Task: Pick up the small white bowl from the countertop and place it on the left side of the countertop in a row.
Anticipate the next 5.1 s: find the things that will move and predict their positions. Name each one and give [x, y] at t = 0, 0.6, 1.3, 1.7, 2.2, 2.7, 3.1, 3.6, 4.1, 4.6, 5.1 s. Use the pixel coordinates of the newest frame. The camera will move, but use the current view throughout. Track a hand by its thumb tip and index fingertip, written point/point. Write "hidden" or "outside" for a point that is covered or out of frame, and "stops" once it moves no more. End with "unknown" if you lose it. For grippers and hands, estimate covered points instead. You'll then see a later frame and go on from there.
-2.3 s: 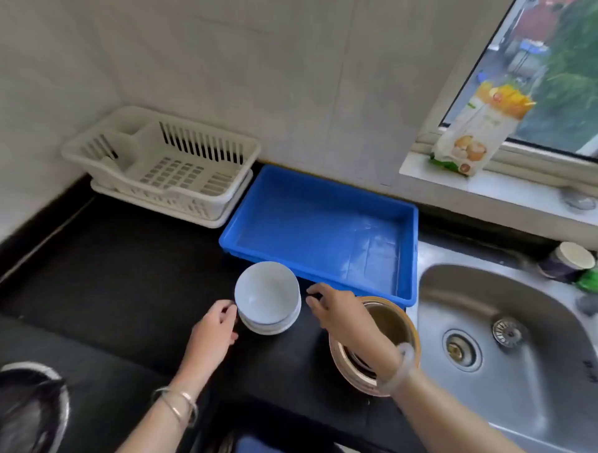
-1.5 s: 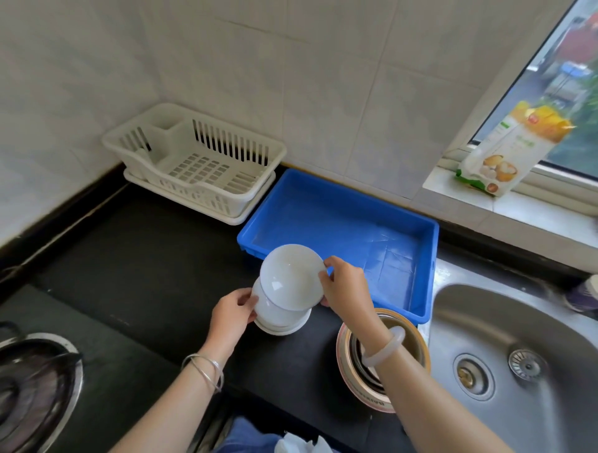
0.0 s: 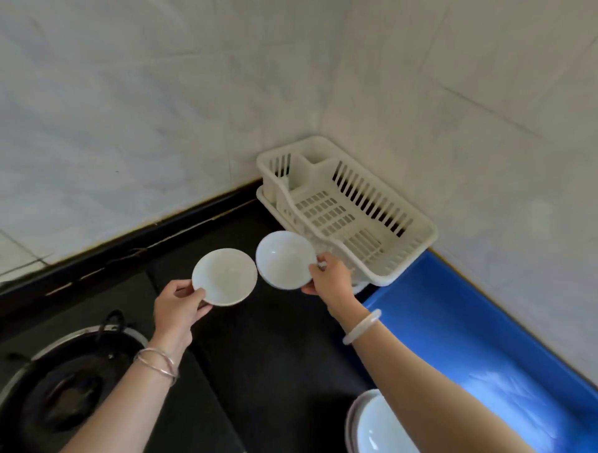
small white bowl: [286, 260] [254, 237] [252, 235] [245, 219] [240, 212] stops
small white bowl: [224, 276] [203, 253] [202, 253] [199, 239] [196, 232] stops
small white bowl: [383, 428] [383, 428] [383, 428] [383, 428] [383, 428] [383, 428] [383, 428] [385, 432] [415, 433] [436, 444] [434, 373]
small white bowl: hidden hidden hidden hidden hidden hidden hidden hidden [372, 444] [384, 444] [352, 374]
left hand: [204, 290]/[197, 282] [188, 267]/[179, 260] [195, 271]/[185, 269] [194, 255]/[185, 254] [192, 248]/[182, 248] [203, 256]/[195, 254] [300, 337]/[305, 328] [358, 430]/[357, 398] [360, 420]/[359, 400] [364, 424]/[368, 409] [319, 362]/[325, 352]
right hand: [310, 264]/[311, 257] [275, 243]/[273, 239] [265, 247]/[268, 244] [256, 232]/[260, 231] [251, 224]/[255, 224] [262, 225]/[263, 226] [352, 315]/[342, 316] [428, 444]/[428, 435] outside/[463, 445] outside/[479, 448] [477, 398]/[462, 373]

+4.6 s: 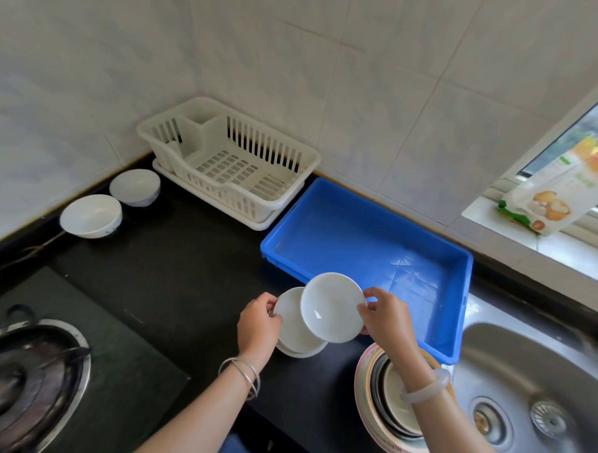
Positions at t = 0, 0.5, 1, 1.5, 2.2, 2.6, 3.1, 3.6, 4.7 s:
small white bowl: [333, 307] [306, 250] [201, 223] [179, 216] [175, 215] [168, 210] stops
small white bowl: [294, 322] [250, 275] [144, 257] [124, 245] stops
left hand: [276, 314]/[278, 302] [223, 278]/[222, 265] [120, 272]/[114, 264] [108, 263]/[99, 257] [114, 261]/[110, 263] [115, 259]/[110, 261] [116, 260]/[111, 263] [149, 270]/[149, 270] [277, 330]/[273, 319]
right hand: [364, 304]/[359, 297] [339, 257]/[325, 242] [226, 225]/[226, 219] [201, 218]/[204, 213] [193, 223]/[201, 220] [184, 218]/[193, 214] [184, 213]/[193, 214] [211, 230]/[206, 233] [332, 314]/[334, 313]

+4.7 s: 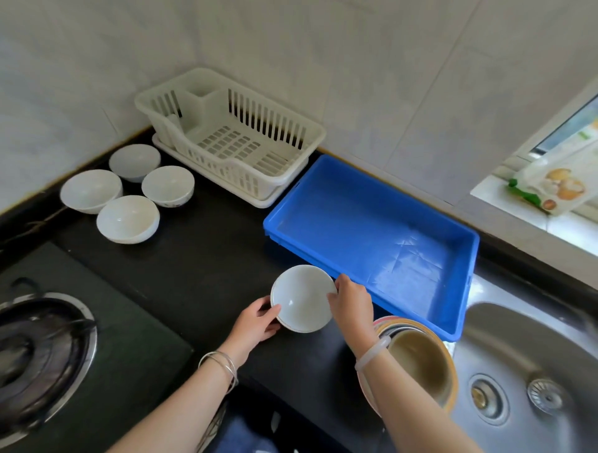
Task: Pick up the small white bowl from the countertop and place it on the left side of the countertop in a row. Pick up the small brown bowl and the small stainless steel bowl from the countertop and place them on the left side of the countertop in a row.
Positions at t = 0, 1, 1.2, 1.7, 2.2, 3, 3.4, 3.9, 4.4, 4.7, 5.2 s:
shallow white bowl: [304, 298] [277, 235] [243, 220] [214, 214] [212, 215] [206, 211] stops
larger white bowl: hidden [236, 270] [193, 257] [166, 255] [165, 253] stops
left hand: [280, 306]/[276, 296] [210, 283]/[201, 271] [168, 274]/[159, 266] [146, 274]/[138, 271] [147, 273]/[140, 268] [147, 271]/[141, 268] [219, 284]/[221, 279] [390, 338]/[388, 329] [391, 353]/[393, 336] [390, 355]/[393, 343] [390, 356]/[392, 346]
right hand: [335, 291]/[337, 290] [303, 234]/[300, 230] [266, 218]/[265, 213] [232, 214]/[235, 209] [230, 219]/[234, 213] [227, 218]/[232, 217] [274, 236]/[267, 239] [429, 338]/[427, 330] [445, 363]/[448, 366] [449, 361]/[450, 362] [450, 357]/[453, 360]

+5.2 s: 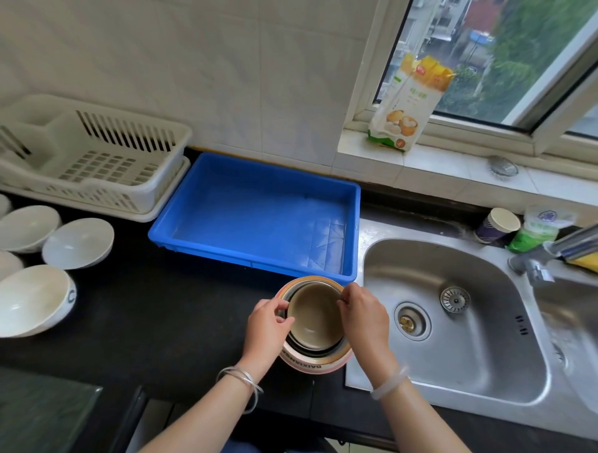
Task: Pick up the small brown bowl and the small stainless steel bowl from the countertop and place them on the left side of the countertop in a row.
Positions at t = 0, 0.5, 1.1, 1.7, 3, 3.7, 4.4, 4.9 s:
small brown bowl: [316, 317] [323, 314] [330, 285] [184, 259] [125, 266] stops
small brown bowl: hidden hidden [300, 302] [156, 302] [104, 320] [92, 320] stops
small stainless steel bowl: hidden hidden [305, 317] [305, 317] [305, 317] [305, 317] [305, 317] [318, 314]
left hand: [292, 313]/[291, 303] [287, 305]/[293, 306] [280, 296]/[280, 301] [123, 321]/[122, 324] [70, 346]/[67, 344] [73, 332]/[67, 319] [290, 303]/[288, 290] [289, 305]/[286, 288]
right hand: [342, 294]/[346, 296] [347, 294]/[351, 299] [357, 276]/[351, 271] [221, 252]/[211, 250] [154, 259]/[159, 254] [170, 249]/[169, 255] [340, 303]/[345, 300] [347, 298]/[349, 302]

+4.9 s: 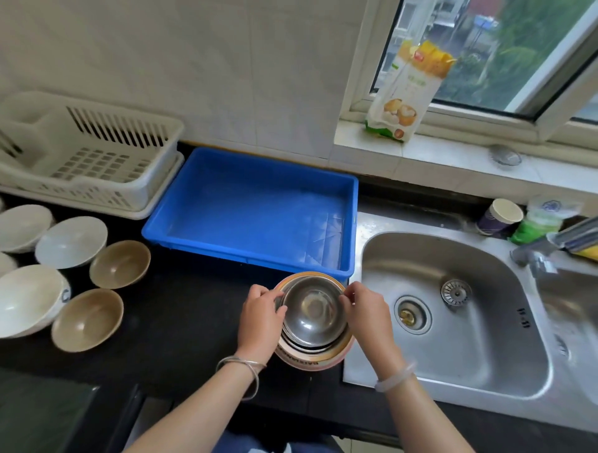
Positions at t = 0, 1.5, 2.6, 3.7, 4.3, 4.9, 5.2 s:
small stainless steel bowl: [313, 311] [251, 265] [168, 280] stops
small stainless steel bowl: hidden [214, 301] [142, 342] stops
small stainless steel bowl: hidden [304, 310] [304, 310] [304, 310] [304, 310] [315, 317] [320, 315]
left hand: [284, 301]/[281, 285] [183, 309]/[180, 298] [112, 361]/[110, 352] [130, 333]/[134, 321] [282, 312]/[278, 297] [281, 315]/[279, 298] [285, 310]/[279, 296]
right hand: [344, 293]/[346, 298] [285, 260]/[283, 258] [199, 274]/[202, 269] [241, 275]/[239, 272] [328, 315]/[345, 294] [346, 310]/[350, 299] [352, 309]/[353, 304]

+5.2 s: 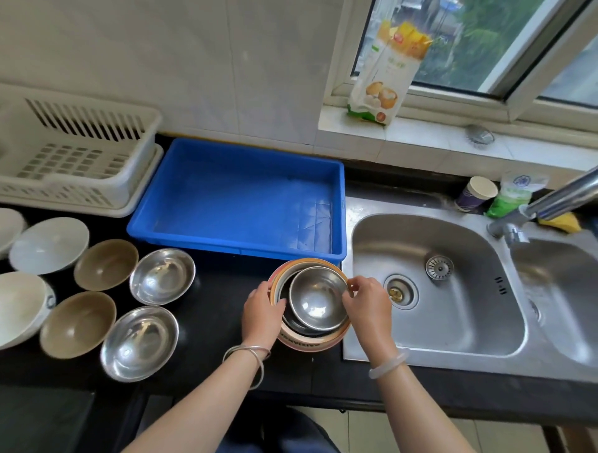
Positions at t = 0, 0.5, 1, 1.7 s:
small stainless steel bowl: [319, 298] [322, 296] [326, 293] [335, 279]
wider stainless steel bowl: [292, 319] [292, 319] [292, 319] [304, 307]
left hand: [283, 297]/[276, 283] [283, 298]/[279, 285] [283, 294]/[278, 281] [281, 280]/[280, 285]
right hand: [348, 290]/[349, 285] [353, 286]/[353, 292] [357, 284]/[357, 288] [364, 275]/[362, 278]

